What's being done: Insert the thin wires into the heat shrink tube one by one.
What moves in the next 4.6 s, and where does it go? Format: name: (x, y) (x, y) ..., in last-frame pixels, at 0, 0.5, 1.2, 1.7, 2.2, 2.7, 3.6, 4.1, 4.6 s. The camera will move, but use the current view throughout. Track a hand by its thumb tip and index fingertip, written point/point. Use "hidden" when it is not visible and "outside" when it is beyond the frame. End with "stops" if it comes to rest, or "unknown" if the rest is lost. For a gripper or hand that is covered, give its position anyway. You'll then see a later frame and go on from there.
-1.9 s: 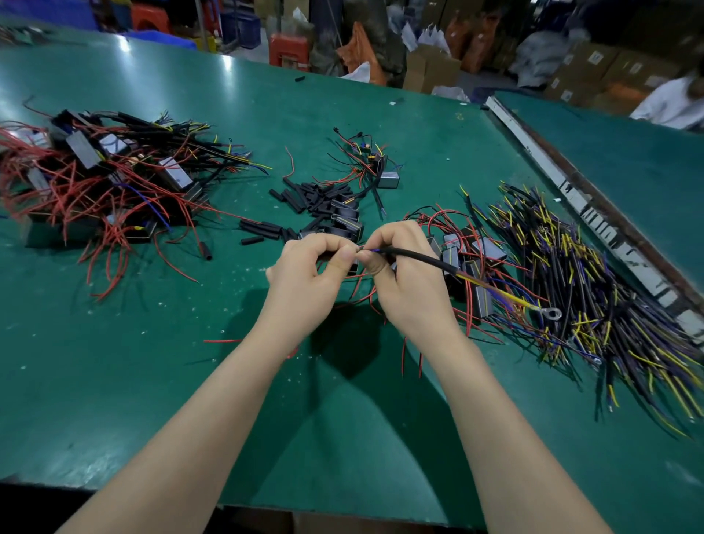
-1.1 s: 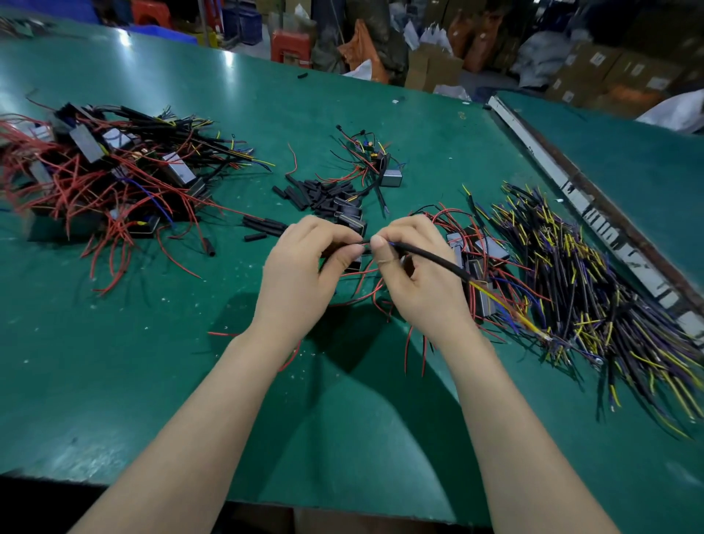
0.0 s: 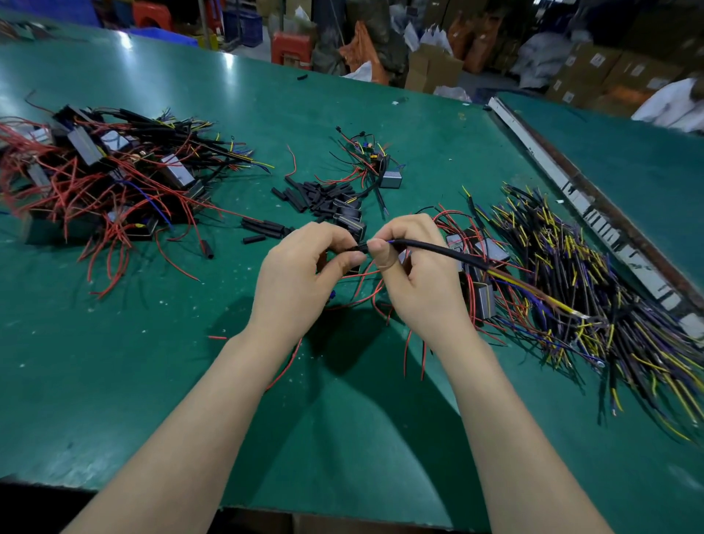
black-sleeved wire harness with driver modules: (416, 243) (409, 238) (411, 234) (413, 234) (415, 229) (414, 221) (413, 236) (413, 244) (411, 245)
left hand: (359, 253)/(350, 248) (365, 259)/(366, 243) (360, 251)/(363, 241) (358, 248)/(359, 245) (361, 243)/(361, 232) (366, 249)/(364, 240) (355, 241)/(359, 232) stops
right hand: (378, 236)/(377, 245) (389, 232)/(386, 241) (382, 225)/(377, 227) (391, 225)/(370, 221) (393, 216)/(384, 221) (393, 215)/(384, 227) (374, 240)/(378, 234) (375, 240)/(374, 241) (376, 242)/(371, 239)

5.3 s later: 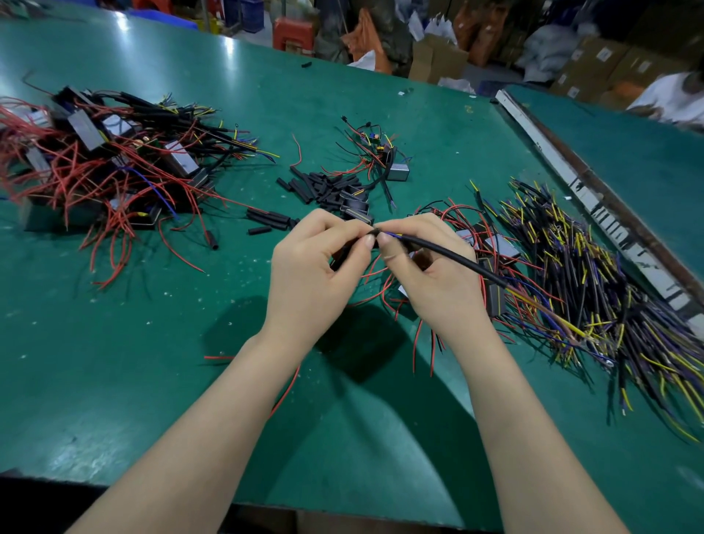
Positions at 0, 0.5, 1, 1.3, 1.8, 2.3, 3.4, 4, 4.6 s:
black-sleeved wire harness with driver modules: (420, 242) (419, 244) (420, 247) (419, 248) (419, 250) (424, 236) (427, 223) stops
left hand: (363, 234)/(367, 226) (363, 234)/(368, 228) (362, 236)/(366, 228) (361, 238)/(366, 231) (360, 238)/(364, 232) (362, 238)/(364, 230) (376, 249)/(380, 238) (383, 251)/(381, 240) (377, 254)/(374, 245)
right hand: (387, 235)/(379, 228) (387, 236)/(379, 227) (390, 236)/(380, 228) (390, 237)/(381, 229) (389, 237)/(380, 232) (390, 229)/(388, 231) (396, 223)/(391, 227) (390, 228)/(389, 231) (393, 220)/(392, 219)

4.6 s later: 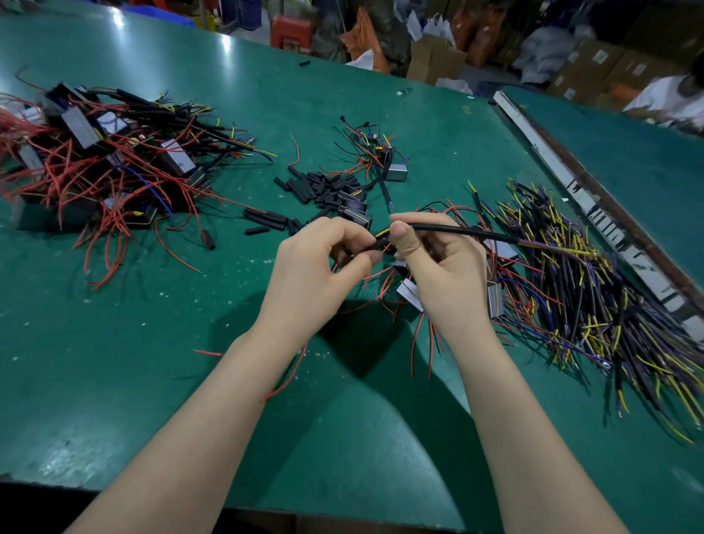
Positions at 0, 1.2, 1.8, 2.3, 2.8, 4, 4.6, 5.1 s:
black-sleeved wire harness with driver modules: (424, 227) (410, 229) (408, 232) (414, 225) (415, 232) (275, 170) (329, 209) (233, 149)
left hand: (377, 255)/(374, 246) (382, 250)/(376, 239) (386, 247)/(380, 238) (379, 245)/(374, 241) (381, 250)/(383, 228) (268, 198)/(269, 221) (316, 224)/(323, 222) (242, 139)/(256, 152)
right hand: (394, 221)/(393, 221) (430, 202)/(391, 223) (437, 201)/(416, 209) (443, 199)/(421, 220) (435, 209)/(417, 222) (301, 133)/(291, 156) (344, 186)/(333, 198) (373, 213)/(353, 238)

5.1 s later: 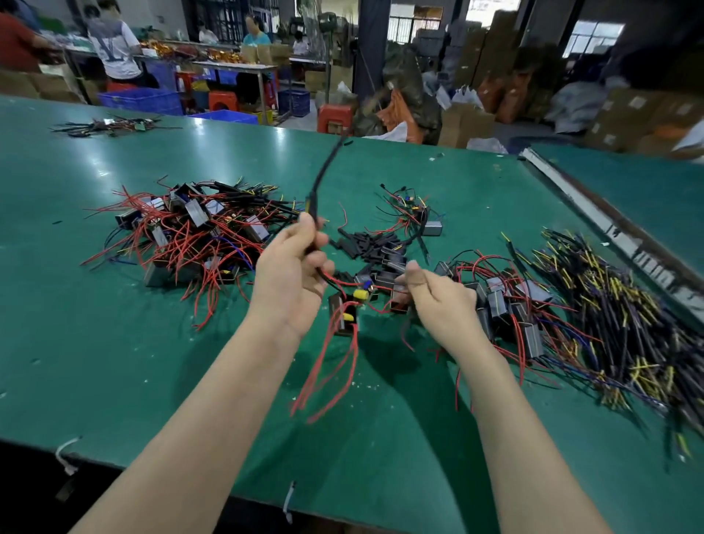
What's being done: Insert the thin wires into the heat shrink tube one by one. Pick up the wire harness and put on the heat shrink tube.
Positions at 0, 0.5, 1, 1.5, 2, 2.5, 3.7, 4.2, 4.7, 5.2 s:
black-sleeved wire harness with driver modules: (312, 226) (241, 220) (286, 197) (219, 198) (221, 217) stops
driver module assembly with red, black, blue and brown wires: hidden hidden hidden hidden hidden hidden hidden (506, 322) (533, 303) (523, 313)
left hand: (311, 216)/(322, 224) (241, 205)/(249, 210) (287, 200)/(291, 209) (254, 191)/(249, 188) (324, 192)/(338, 182) (418, 276)/(431, 257) (412, 276)/(412, 269) (423, 286)/(422, 264) (422, 278)/(419, 273) (472, 258)/(468, 241)
right hand: (410, 264)/(395, 286) (409, 275)/(408, 298) (344, 307)/(344, 307) (349, 309)/(346, 312) (357, 298)/(355, 302) (484, 252)/(477, 247) (555, 234)/(556, 240) (504, 251)/(493, 268) (644, 242)/(632, 234) (566, 243)/(538, 232)

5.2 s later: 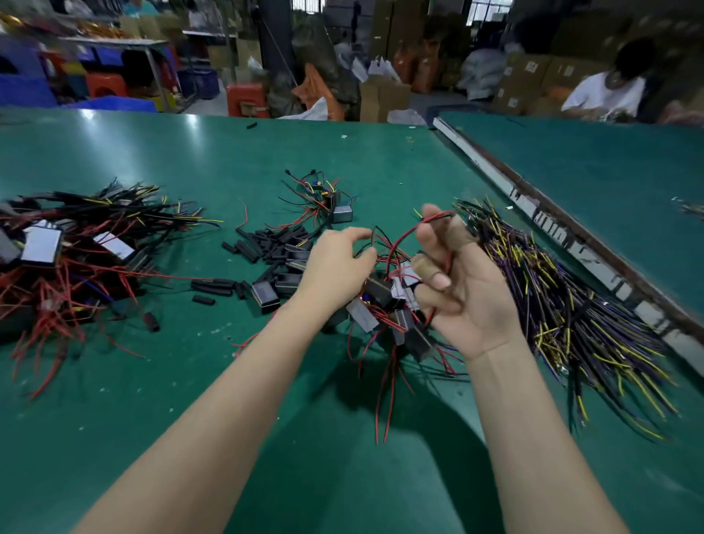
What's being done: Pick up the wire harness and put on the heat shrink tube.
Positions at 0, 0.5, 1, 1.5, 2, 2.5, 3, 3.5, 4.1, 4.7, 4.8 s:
driver module assembly with red, black, blue and brown wires: (418, 308) (375, 335) (288, 324) (228, 356) (191, 364) (241, 389) (239, 401) (285, 349) (274, 390) (281, 400) (282, 400)
driver module with red and black wires: hidden hidden hidden (334, 295) (417, 275) (434, 329) stops
left hand: (373, 246)/(369, 226) (336, 228)/(357, 244) (271, 173)/(288, 194) (229, 245)/(244, 238) (179, 258)/(205, 253) (283, 281)/(291, 276) (273, 289)/(279, 285) (206, 260)/(210, 263) (288, 287)/(293, 314) (300, 298)/(309, 308) (304, 299)/(307, 313)
right hand: (452, 222)/(421, 214) (362, 248)/(361, 216) (286, 212)/(274, 148) (314, 285)/(327, 257) (421, 215)/(405, 223) (331, 253)/(329, 253) (278, 275)/(271, 275) (348, 245)/(345, 246) (301, 266)/(297, 270) (307, 269)/(304, 274) (309, 277)/(306, 279)

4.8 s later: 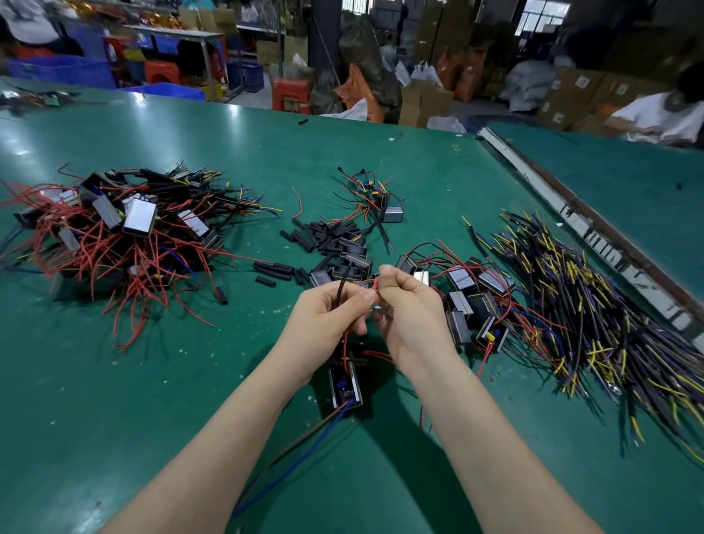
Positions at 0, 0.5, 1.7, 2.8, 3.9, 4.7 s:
driver module assembly with red, black, blue and brown wires: (345, 382) (342, 383) (368, 391) (362, 387) (340, 368) (310, 354)
left hand: (373, 292)/(375, 305) (359, 283)/(372, 298) (359, 273)/(382, 286) (357, 286)/(368, 294) (344, 272)/(351, 275) (309, 262)/(315, 263)
right hand: (376, 272)/(374, 274) (380, 254)/(356, 261) (399, 246)/(388, 244) (369, 258)/(374, 264) (374, 259)/(363, 260) (375, 258)/(379, 258)

